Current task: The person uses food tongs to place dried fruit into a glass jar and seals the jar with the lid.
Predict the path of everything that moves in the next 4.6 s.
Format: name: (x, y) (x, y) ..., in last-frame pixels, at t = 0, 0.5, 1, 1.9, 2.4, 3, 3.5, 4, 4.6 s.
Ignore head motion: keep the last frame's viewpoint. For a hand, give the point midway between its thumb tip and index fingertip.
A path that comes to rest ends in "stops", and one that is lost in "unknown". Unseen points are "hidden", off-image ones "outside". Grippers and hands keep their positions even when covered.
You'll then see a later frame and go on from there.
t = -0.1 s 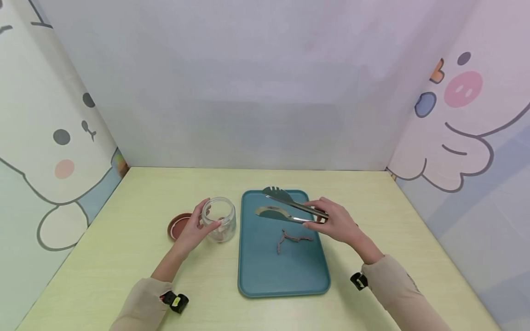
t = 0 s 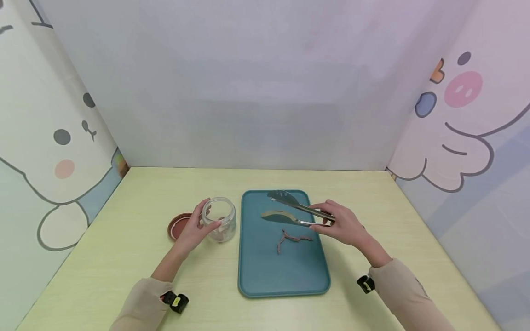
metal food tongs: (303, 214) (338, 230) (347, 241) (343, 243) (343, 241) (335, 222) (319, 205) (294, 198) (268, 201)
dried fruit strip: (306, 239) (306, 239) (306, 239) (301, 240) (300, 236) (293, 214) (276, 198) (250, 193) (223, 200)
right hand: (312, 222) (344, 236) (354, 248) (350, 248) (351, 247) (343, 229) (325, 212) (301, 204) (274, 206)

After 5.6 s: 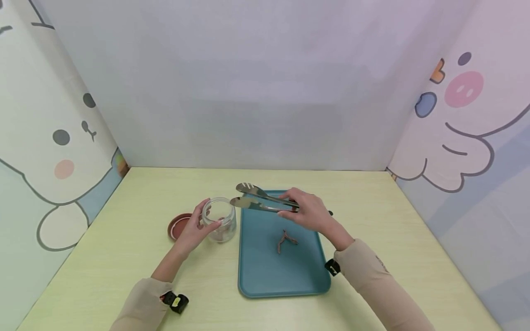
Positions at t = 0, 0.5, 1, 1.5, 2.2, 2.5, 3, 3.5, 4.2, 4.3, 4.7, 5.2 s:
metal food tongs: (273, 203) (298, 205) (319, 224) (333, 243) (329, 252) (328, 252) (327, 252) (327, 249) (323, 224) (319, 220) (303, 212) (280, 210)
dried fruit strip: (290, 238) (290, 238) (290, 238) (290, 238) (290, 238) (290, 238) (287, 236) (287, 232) (283, 205) (280, 202) (263, 195) (236, 196)
right hand: (279, 209) (305, 213) (329, 232) (344, 250) (340, 263) (337, 263) (337, 263) (338, 260) (334, 235) (331, 231) (315, 223) (290, 220)

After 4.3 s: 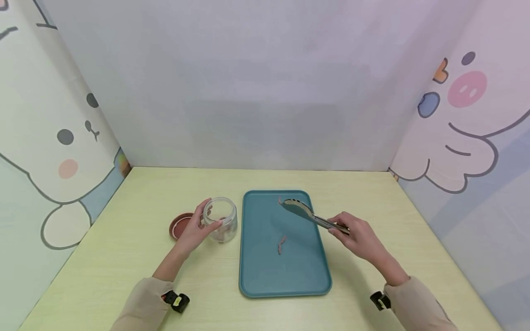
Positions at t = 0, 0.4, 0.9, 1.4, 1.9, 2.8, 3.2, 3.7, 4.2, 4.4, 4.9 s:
metal food tongs: (320, 221) (304, 212) (281, 211) (265, 216) (268, 213) (322, 226) (328, 235) (324, 235) (324, 239) stops
dried fruit strip: (281, 202) (264, 195) (237, 196) (219, 203) hidden hidden hidden hidden hidden hidden hidden
right hand: (332, 232) (316, 223) (291, 220) (273, 223) (279, 222) (331, 233) (335, 240) (331, 241) (332, 245) stops

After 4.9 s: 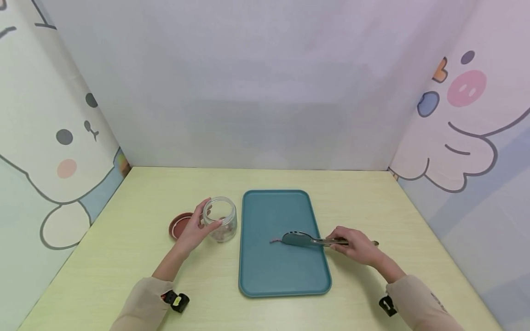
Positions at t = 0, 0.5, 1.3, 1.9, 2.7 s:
metal food tongs: (324, 242) (324, 230) (309, 207) (283, 205) (269, 206)
dried fruit strip: (277, 241) (277, 224) (259, 201) (232, 202) hidden
right hand: (332, 248) (333, 237) (317, 213) (291, 211) (277, 213)

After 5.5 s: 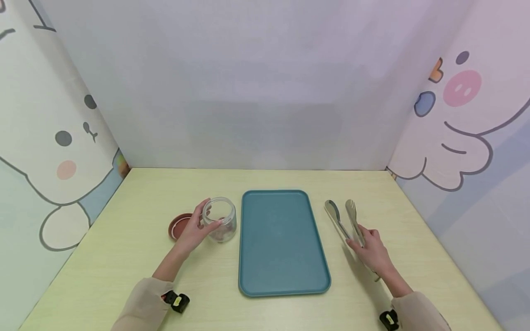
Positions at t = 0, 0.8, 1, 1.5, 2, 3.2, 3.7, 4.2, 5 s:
right hand: (356, 234) (356, 241) (356, 242) (356, 230) (329, 221) (269, 220) (256, 220) (243, 220) (231, 220)

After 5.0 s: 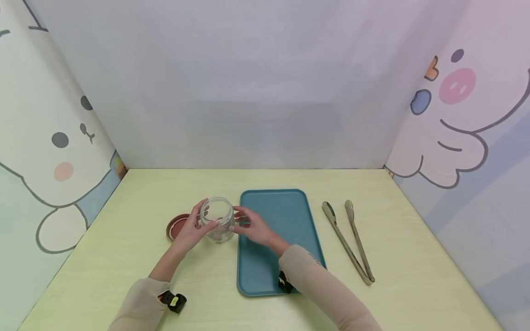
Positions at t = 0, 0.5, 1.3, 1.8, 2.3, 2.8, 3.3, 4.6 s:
clear glass jar: (218, 220) (218, 220) (218, 220) (218, 219) (218, 218) (222, 214) (234, 210) (258, 212)
red-brown jar lid: (179, 228) (179, 228) (179, 228) (184, 229) (185, 228) (182, 229) (176, 229) (187, 214)
left hand: (209, 211) (194, 205) (173, 228) (179, 232) (181, 230) (178, 229) (167, 225) (178, 214)
right hand: (229, 220) (229, 219) (219, 222) (220, 222) (220, 221) (224, 217) (236, 213) (260, 213)

